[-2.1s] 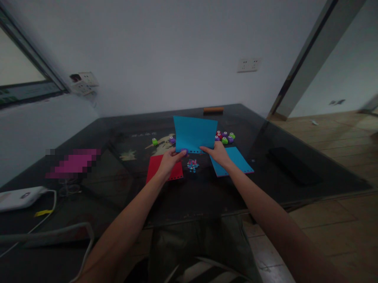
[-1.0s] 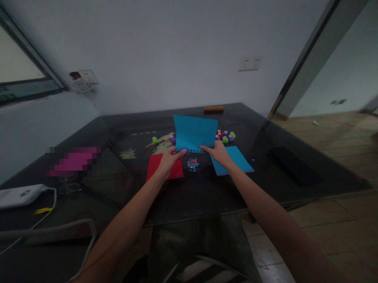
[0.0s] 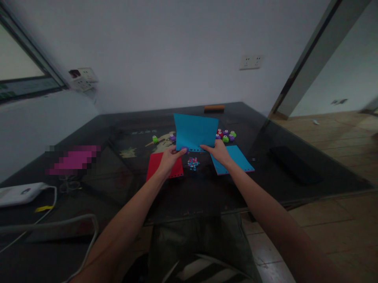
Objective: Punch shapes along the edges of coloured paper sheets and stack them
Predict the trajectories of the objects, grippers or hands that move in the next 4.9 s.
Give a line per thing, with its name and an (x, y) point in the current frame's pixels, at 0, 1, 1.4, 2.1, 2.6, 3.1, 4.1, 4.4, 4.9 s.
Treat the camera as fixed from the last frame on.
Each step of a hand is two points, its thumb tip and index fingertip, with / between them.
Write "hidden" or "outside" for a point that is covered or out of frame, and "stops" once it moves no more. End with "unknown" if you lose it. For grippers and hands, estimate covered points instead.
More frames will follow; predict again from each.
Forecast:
blue paper sheet: (196, 133) (197, 133) (197, 133) (203, 127) (203, 127) (203, 127) (203, 126) (205, 125) (240, 104)
purple craft punch: (184, 149) (185, 151) (187, 151) (190, 155) (189, 157) (189, 155) stops
left hand: (187, 150)/(187, 149) (188, 149)/(189, 149) (189, 149)/(190, 148) (193, 157)/(191, 153) (189, 154)/(192, 152) (190, 151)/(194, 151) (192, 157)/(191, 155) (191, 158)/(192, 153) (192, 157)/(192, 152)
right hand: (200, 146)/(200, 142) (202, 145)/(201, 141) (203, 144)/(202, 142) (206, 141)/(206, 139) (207, 141)/(206, 137) (206, 141)/(206, 140) (207, 140)/(206, 137) (208, 138)/(206, 137) (236, 123)/(236, 120)

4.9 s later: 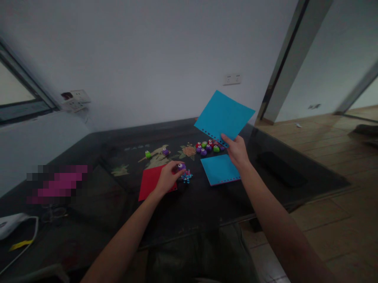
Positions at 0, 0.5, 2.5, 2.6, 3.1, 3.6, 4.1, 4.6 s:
blue paper sheet: (224, 118) (240, 130) (241, 128) (240, 128) (216, 145) (217, 152) (223, 158) (222, 165)
purple craft punch: (181, 167) (189, 162) hidden hidden hidden hidden hidden hidden
left hand: (185, 170)/(185, 164) (191, 165)/(192, 159) (203, 135)/(204, 135) (200, 133)/(202, 133) (198, 151)/(199, 153) (202, 160)/(200, 160) (200, 161)/(200, 152) (205, 172)/(206, 165)
right hand: (222, 135)/(222, 132) (237, 144)/(238, 143) (239, 142)/(238, 143) (238, 143)/(237, 143) (224, 155)/(222, 156) (233, 147)/(233, 147) (233, 151)/(234, 150) (230, 157)/(229, 155)

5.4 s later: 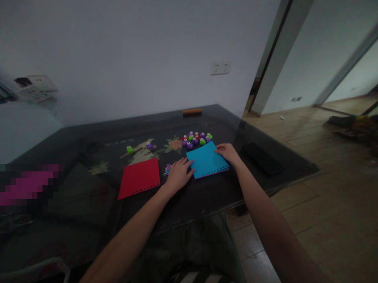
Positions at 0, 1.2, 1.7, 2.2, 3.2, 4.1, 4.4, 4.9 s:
red paper sheet: (140, 178) (140, 178) (140, 178) (140, 178) (137, 178) (137, 177) (135, 177) (139, 163)
right hand: (215, 151)/(215, 149) (217, 151)/(216, 149) (217, 151)/(216, 149) (211, 147)/(211, 145) (153, 168)/(155, 158) (153, 162)/(152, 157) (152, 166)/(149, 160) (156, 154)/(155, 150)

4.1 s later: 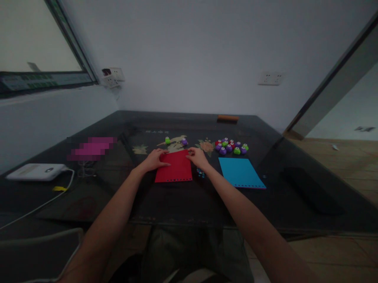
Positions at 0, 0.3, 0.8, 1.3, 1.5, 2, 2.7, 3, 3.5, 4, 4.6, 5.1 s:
red paper sheet: (174, 167) (174, 166) (181, 155) (185, 152) (185, 152) (185, 152) (182, 148) (178, 142) (162, 131) (158, 129) (176, 137) (189, 138)
purple craft punch: (184, 142) (184, 142) hidden hidden hidden hidden hidden hidden (185, 142) (186, 142) (205, 154) (210, 157)
left hand: (170, 164)/(169, 153) (170, 164)/(169, 153) (169, 151)/(170, 150) (177, 162)/(172, 167) (177, 163)/(171, 167) (179, 164)/(172, 170) (177, 162)/(172, 167) (175, 158)/(171, 163) (164, 147)/(163, 154) (163, 146)/(163, 153) (180, 154)/(179, 157) (192, 157)/(193, 157)
right hand: (186, 157)/(186, 152) (185, 160)/(183, 154) (192, 151)/(191, 147) (196, 145)/(196, 143) (196, 144)/(195, 143) (194, 145)/(194, 142) (202, 135)/(198, 140) unknown

